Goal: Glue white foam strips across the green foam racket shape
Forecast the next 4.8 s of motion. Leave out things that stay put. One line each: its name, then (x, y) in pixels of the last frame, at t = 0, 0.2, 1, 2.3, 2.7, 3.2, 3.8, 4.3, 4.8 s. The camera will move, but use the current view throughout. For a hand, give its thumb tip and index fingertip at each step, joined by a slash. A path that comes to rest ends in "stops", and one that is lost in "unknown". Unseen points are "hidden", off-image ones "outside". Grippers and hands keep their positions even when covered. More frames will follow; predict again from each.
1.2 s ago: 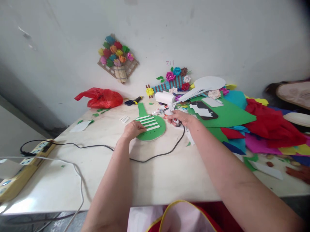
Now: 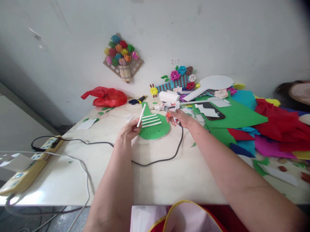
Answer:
white foam strip: (141, 115) (140, 114) (141, 115) (140, 112) (144, 110) (150, 109) (146, 110) (140, 113) (141, 114)
white hot glue gun: (170, 108) (168, 108) (165, 109) (166, 108) (160, 106) (159, 106) (160, 106) (166, 108) (164, 110)
left hand: (140, 121)/(139, 120) (139, 120)/(139, 119) (139, 120)/(140, 118) (139, 118)/(138, 117) (144, 117)/(141, 119) (149, 116)/(148, 117) (146, 116)/(145, 117) (140, 118)/(140, 117) (141, 119)/(141, 117)
right hand: (169, 112)/(167, 118) (167, 113)/(166, 118) (161, 115)/(163, 118) (160, 112)/(161, 110) (162, 114)/(163, 105) (162, 113)/(164, 105) (163, 113)/(163, 106) (163, 113)/(163, 117) (162, 115)/(161, 119)

